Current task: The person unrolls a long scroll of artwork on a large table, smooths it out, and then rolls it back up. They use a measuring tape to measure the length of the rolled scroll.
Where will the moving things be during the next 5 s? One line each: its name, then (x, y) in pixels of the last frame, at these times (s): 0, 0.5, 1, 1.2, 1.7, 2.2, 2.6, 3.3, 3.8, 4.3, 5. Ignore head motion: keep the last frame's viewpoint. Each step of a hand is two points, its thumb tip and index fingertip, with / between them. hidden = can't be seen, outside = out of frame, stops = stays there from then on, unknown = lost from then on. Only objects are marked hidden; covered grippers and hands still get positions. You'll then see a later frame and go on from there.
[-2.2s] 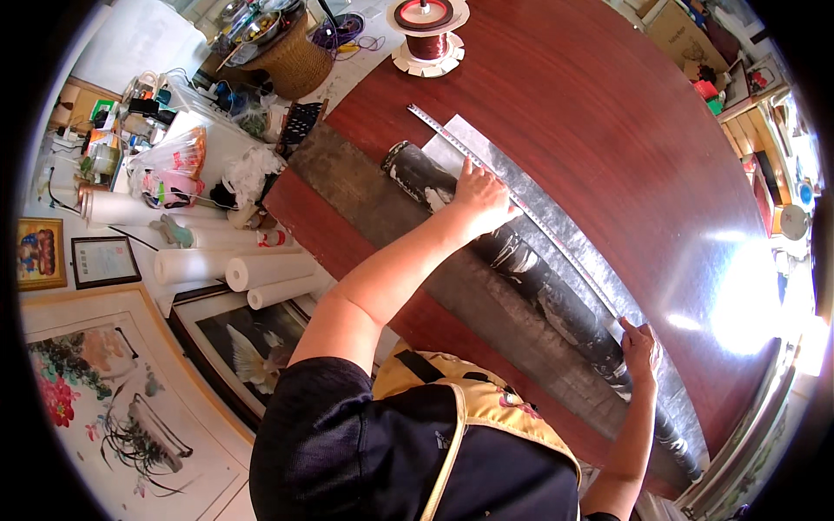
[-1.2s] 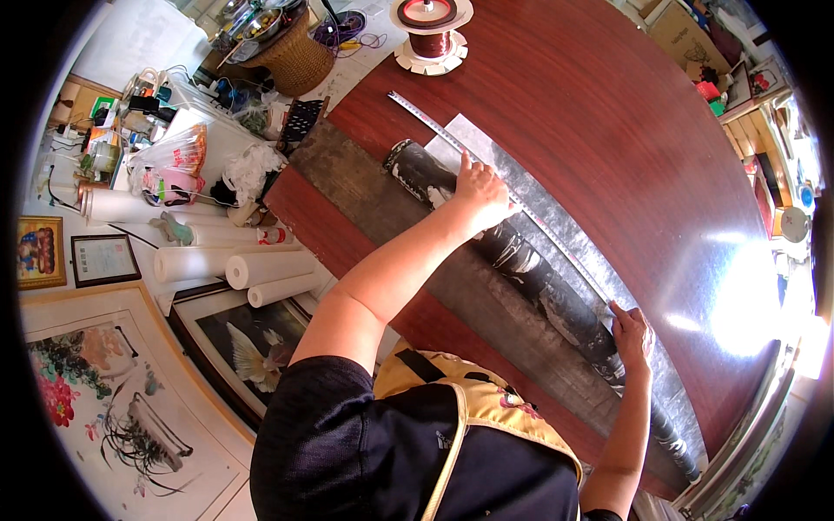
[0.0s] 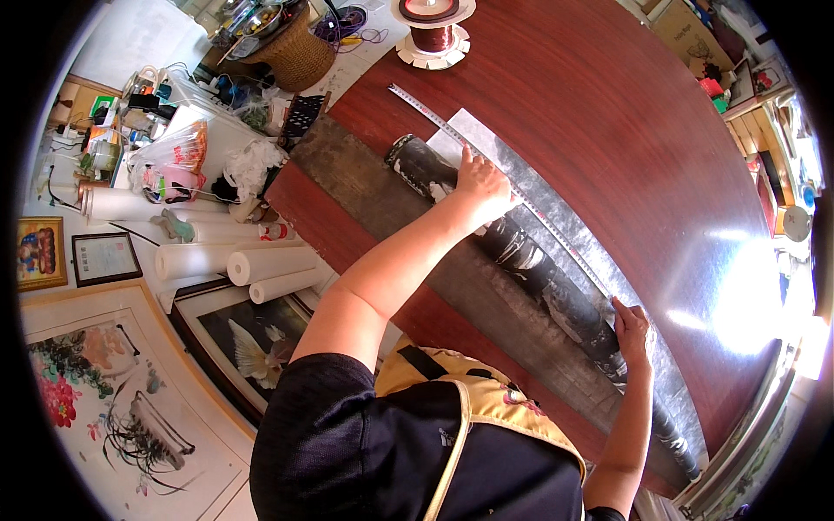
left hand: (517, 201)/(495, 180) (515, 194)/(496, 187) (504, 187)/(496, 187) (503, 187)/(496, 188) (501, 186)/(495, 187) (501, 186)/(495, 189) (501, 184)/(495, 186) (499, 183)/(491, 184) (500, 182)/(494, 183) (507, 184)/(492, 180) (498, 179)/(491, 179)
right hand: (619, 315)/(616, 303) (618, 316)/(616, 301) (615, 317)/(615, 300) (615, 316)/(615, 300) (615, 316)/(615, 300) (615, 316)/(615, 300) (622, 328)/(623, 303) (631, 342)/(630, 320) (630, 341)/(630, 320) (629, 339)/(628, 319) (632, 334)/(629, 318)

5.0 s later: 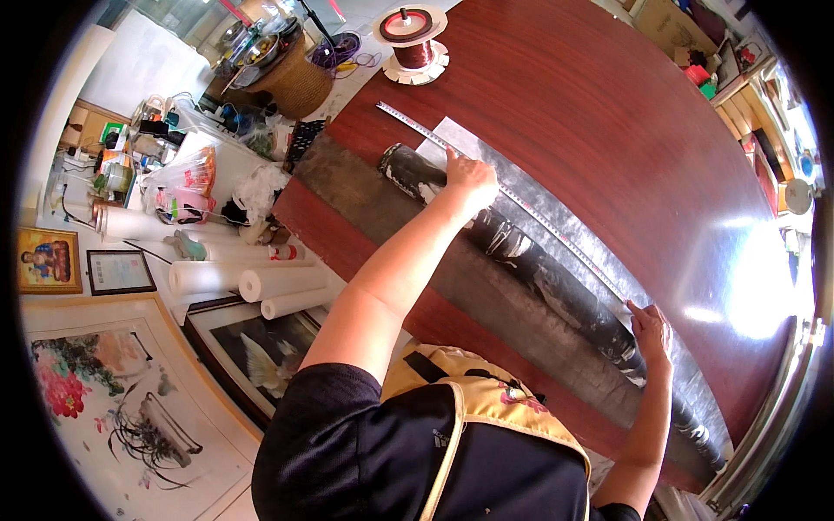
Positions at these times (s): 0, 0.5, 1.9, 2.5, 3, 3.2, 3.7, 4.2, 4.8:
yellow tape measure with white blade: (519, 203) (515, 202) (541, 218) (612, 289) (638, 314) (646, 323) (678, 360) (693, 382) (700, 394)
left hand: (486, 179)/(481, 181) (481, 176)/(476, 177) (603, 289)/(595, 286) (602, 273)/(584, 268) (626, 290)/(609, 280) (680, 363)/(669, 355) (678, 371)/(668, 365) (681, 372)/(670, 366) (707, 416)/(701, 411)
right hand: (636, 320)/(631, 304) (634, 316)/(630, 302) (628, 312)/(624, 298) (689, 389)/(689, 372) (682, 381)/(680, 368) (682, 378)/(679, 366) (705, 401)/(703, 390) (712, 423)/(711, 413) (709, 417)/(710, 406)

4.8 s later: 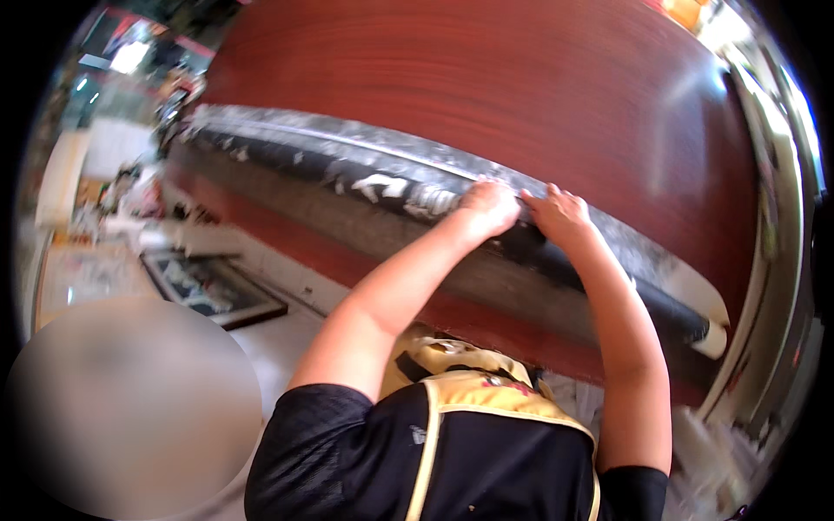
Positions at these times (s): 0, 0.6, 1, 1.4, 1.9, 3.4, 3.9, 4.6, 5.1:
yellow tape measure with white blade: (365, 146) (461, 172) (562, 217) (610, 238) (611, 239) (609, 240) (599, 233) (459, 182) (422, 168)
left hand: (512, 205)/(501, 204) (505, 208)/(499, 209) (486, 188)/(470, 192) (477, 179)/(454, 185) (472, 182)/(452, 186) (467, 181)/(446, 185) (464, 191)/(454, 186) (499, 199)/(490, 194) (507, 203)/(499, 198)
right hand: (535, 212)/(524, 193) (683, 290)/(675, 270) (714, 316)/(708, 303) (724, 326)/(720, 313) (725, 324)/(719, 313) (725, 323)/(719, 312) (724, 323)/(719, 310) (709, 303)/(710, 290) (646, 256)/(644, 243)

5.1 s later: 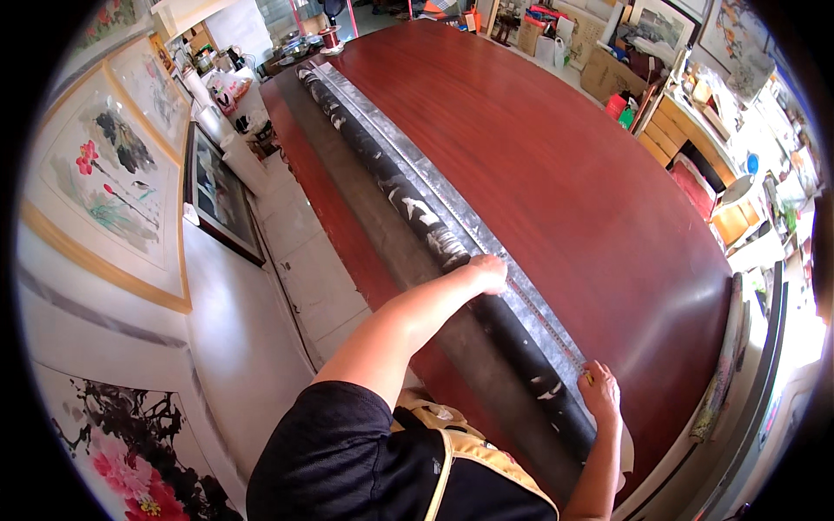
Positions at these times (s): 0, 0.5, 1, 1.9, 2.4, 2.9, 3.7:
yellow tape measure with white blade: (456, 221) (451, 213) (473, 235) (448, 205) (448, 206) (458, 214) (500, 256)
left hand: (498, 284)/(494, 279) (501, 281)/(495, 282) (467, 216)/(452, 193) (478, 234)/(465, 217) (491, 236)/(476, 228) (440, 180)/(452, 188) (479, 201)/(490, 205)
right hand: (585, 377)/(587, 368) (569, 357)/(571, 350) (575, 364)/(571, 365) (582, 372)/(579, 375) (579, 371)/(576, 373) (587, 388)/(583, 388) (570, 431)/(568, 425)

